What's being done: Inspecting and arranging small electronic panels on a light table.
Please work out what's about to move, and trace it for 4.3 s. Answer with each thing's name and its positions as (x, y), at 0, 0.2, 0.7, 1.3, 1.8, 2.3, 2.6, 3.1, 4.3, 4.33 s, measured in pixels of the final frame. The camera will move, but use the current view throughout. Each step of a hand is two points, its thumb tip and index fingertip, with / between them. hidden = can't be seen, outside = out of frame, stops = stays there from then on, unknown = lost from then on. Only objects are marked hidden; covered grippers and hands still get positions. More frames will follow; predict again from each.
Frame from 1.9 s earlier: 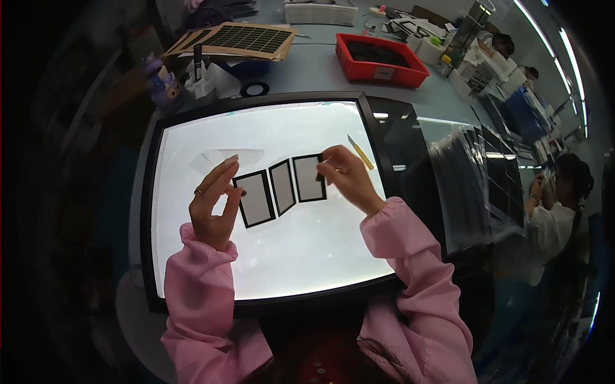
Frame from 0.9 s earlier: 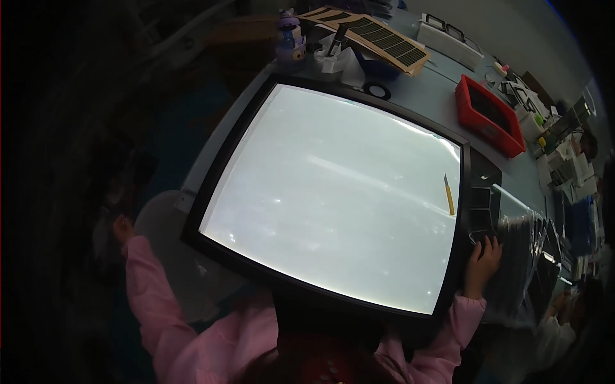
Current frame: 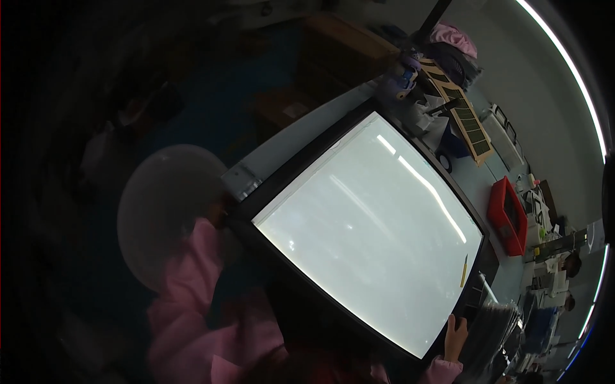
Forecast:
white power cord: hidden hidden hidden (262, 221) (236, 185) (184, 208) (192, 120) (291, 143) (213, 103) (213, 105)
left hand: (224, 187)/(228, 187) (225, 183)/(231, 181) (241, 213)/(246, 209) (266, 267)/(266, 266) (224, 148)/(231, 162) (158, 176)/(176, 186) (202, 160)/(207, 148) (263, 251)/(265, 245) (223, 79)/(268, 69) (228, 84)/(270, 73)
right hand: (452, 316)/(456, 319) (456, 315)/(459, 320) (467, 302)/(473, 307) (437, 233)/(438, 233) (394, 214)/(395, 214) (359, 194)/(357, 193) (289, 176)/(292, 131) (310, 91)/(305, 91) (300, 145)/(317, 105) (298, 148)/(314, 107)

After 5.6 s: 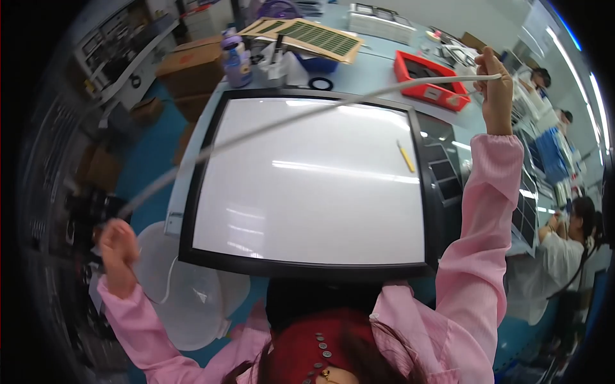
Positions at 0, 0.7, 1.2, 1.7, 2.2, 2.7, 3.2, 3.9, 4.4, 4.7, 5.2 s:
black-framed light box: (309, 180) (309, 180) (315, 179) (311, 190) (320, 197) (302, 205) (343, 192) (322, 205) (280, 209) (271, 219) (159, 240)
white power cord: (307, 113) (366, 137) (339, 115) (278, 142) (258, 182) (247, 212) (286, 172) (277, 177) (237, 174) (229, 185) (102, 265)
yellow craft knife: (406, 157) (421, 149) (442, 154) stops
large white plastic bucket: (187, 288) (187, 288) (187, 288) (187, 288) (187, 288) (187, 288) (188, 277) (192, 281) (211, 266) stops
left hand: (117, 228)/(127, 236) (206, 180)/(202, 172) (208, 175)/(188, 169) (218, 195)/(203, 196) (227, 216)/(214, 214) (203, 247)/(205, 254) (150, 237)/(151, 238) (186, 279)/(190, 281) (202, 268)/(201, 259) (199, 292)/(201, 282) (196, 354)/(201, 347)
right hand: (489, 49)/(475, 60) (423, 157)/(429, 158) (466, 112)/(472, 109) (453, 175)/(453, 176) (452, 191)/(452, 190) (436, 177)/(435, 174) (444, 174)/(447, 172) (434, 169)/(435, 167) (425, 169)/(421, 175) (426, 165)/(414, 164) (271, 134)/(251, 141)

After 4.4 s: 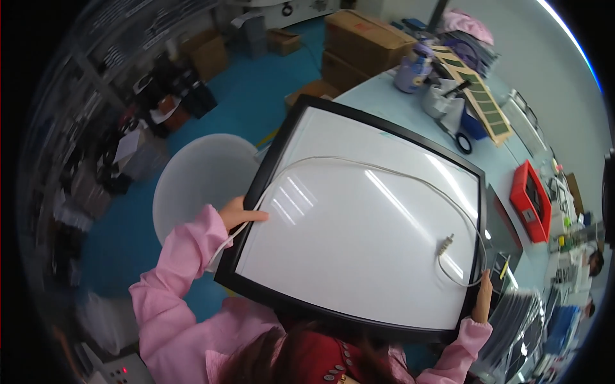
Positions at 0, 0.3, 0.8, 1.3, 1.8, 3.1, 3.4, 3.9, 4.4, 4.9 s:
black-framed light box: (363, 216) (353, 219) (254, 160) (163, 170) (198, 211) (207, 164) (206, 162) (223, 185) stops
white power cord: (365, 164) (356, 168) (177, 133) (112, 141) (156, 179) (203, 237) (199, 232) (227, 267) stops
left hand: (263, 215)/(264, 204) (239, 231)/(247, 223) (183, 275)/(194, 273) (165, 283)/(174, 267) (192, 285)/(197, 275) (223, 178)/(217, 183) (186, 188)/(175, 194) (348, 294)/(340, 302) (364, 286)/(361, 296) (364, 291)/(364, 299)
right hand: (487, 272)/(478, 273) (491, 271)/(482, 262) (432, 163)/(412, 154) (200, 223)/(208, 203) (236, 238)/(241, 231) (456, 258)/(459, 255) (480, 281)/(495, 280) (488, 290)/(496, 287) (488, 296)/(488, 294) (499, 271)/(502, 272)

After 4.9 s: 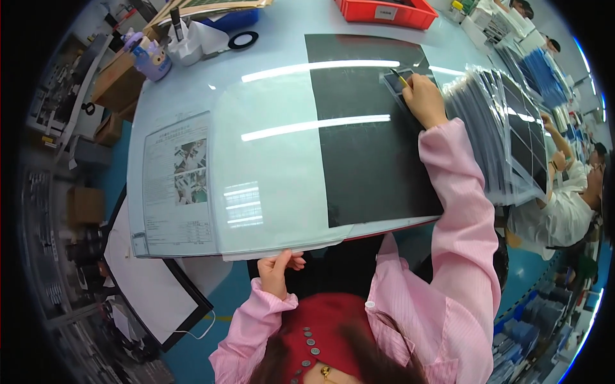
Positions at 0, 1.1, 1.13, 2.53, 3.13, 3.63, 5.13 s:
yellow craft knife: (402, 80) (465, 225) (467, 224) (455, 246) (456, 226) (466, 224) (440, 229)
white paper sheet: (274, 168) (273, 163) (274, 162) (267, 170) (273, 169) (273, 169) (286, 197)
glass tabletop sheet: (298, 149) (298, 149) (298, 149) (298, 149) (316, 156) (305, 161) (298, 158)
left hand: (287, 250)/(299, 254) (293, 248)/(305, 253) (293, 248)/(305, 252) (298, 251)/(309, 255) (335, 252)/(344, 253) (363, 241)/(370, 248) (279, 287)/(291, 290)
right hand: (407, 87)/(411, 84) (471, 231)/(468, 225) (472, 230)/(470, 224) (459, 232)/(455, 240) (465, 215)/(462, 222) (472, 215)/(469, 223) (450, 218)/(442, 227)

